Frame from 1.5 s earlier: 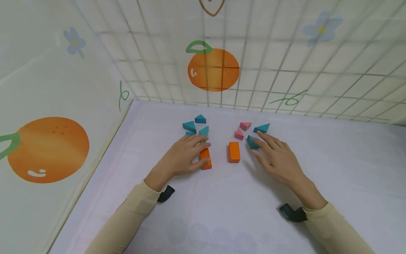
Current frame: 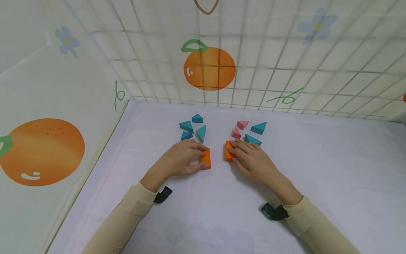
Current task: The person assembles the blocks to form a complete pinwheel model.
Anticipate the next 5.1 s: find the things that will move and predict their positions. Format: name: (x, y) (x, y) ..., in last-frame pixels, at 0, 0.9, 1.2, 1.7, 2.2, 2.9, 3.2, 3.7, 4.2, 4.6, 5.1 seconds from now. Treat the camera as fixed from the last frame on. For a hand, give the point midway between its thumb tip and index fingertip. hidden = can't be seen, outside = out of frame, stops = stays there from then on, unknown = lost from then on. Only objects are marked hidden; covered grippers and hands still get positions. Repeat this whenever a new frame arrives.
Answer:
orange rectangular block: (206, 159) (212, 161) (213, 162) (214, 162) (216, 165) (218, 166) stops
orange rectangular block: (230, 151) (228, 150) (227, 150) (227, 149) (225, 147) (224, 146) stops
left hand: (205, 161) (211, 164) (213, 164) (211, 167) (214, 170) stops

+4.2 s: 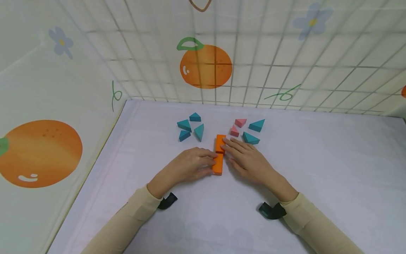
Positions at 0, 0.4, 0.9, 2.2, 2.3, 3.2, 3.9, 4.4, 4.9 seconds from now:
right hand: (224, 154) (223, 154) (222, 155) (222, 156) (222, 156) (222, 156) (222, 156) (224, 152) (235, 139)

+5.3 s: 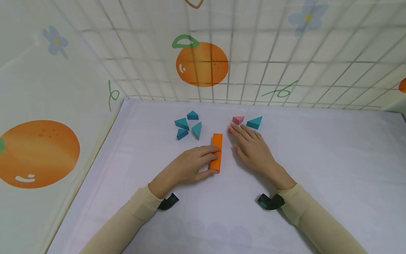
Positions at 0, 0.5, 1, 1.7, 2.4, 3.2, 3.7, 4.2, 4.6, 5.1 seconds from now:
pink triangular block: (231, 129) (230, 129) (229, 129) (225, 129) (222, 129) (218, 128) stops
right hand: (232, 137) (231, 138) (229, 139) (225, 136) (222, 134) (219, 136) stops

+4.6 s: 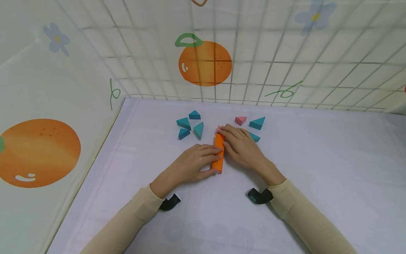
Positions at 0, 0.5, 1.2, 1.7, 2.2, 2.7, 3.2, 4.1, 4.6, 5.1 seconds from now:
teal triangular block: (255, 137) (255, 137) (255, 137) (255, 137) (255, 137) (255, 137) (248, 136) (241, 133) (238, 131) (231, 129)

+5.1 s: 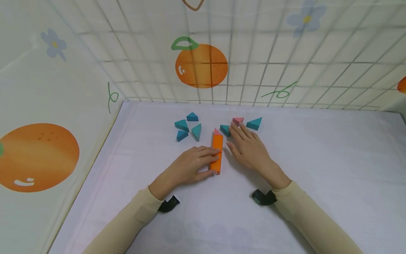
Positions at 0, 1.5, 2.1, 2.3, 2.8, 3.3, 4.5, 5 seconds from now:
right hand: (227, 135) (223, 138) (222, 139) (221, 139) (221, 138) (221, 138) (220, 138) (238, 125)

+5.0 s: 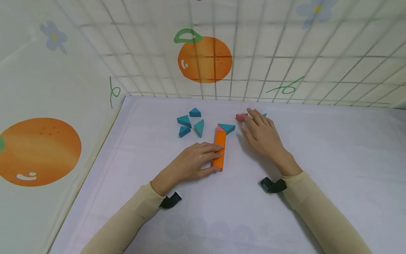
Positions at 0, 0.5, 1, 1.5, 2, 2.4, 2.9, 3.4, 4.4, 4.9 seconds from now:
pink triangular block: (240, 117) (240, 117) (239, 118) (238, 117) (237, 118) (233, 120) (230, 121) (230, 121) (227, 120) (225, 121)
right hand: (241, 122) (240, 123) (239, 123) (239, 124) (237, 124) (236, 125) (231, 127) (230, 127) (227, 127) (224, 128)

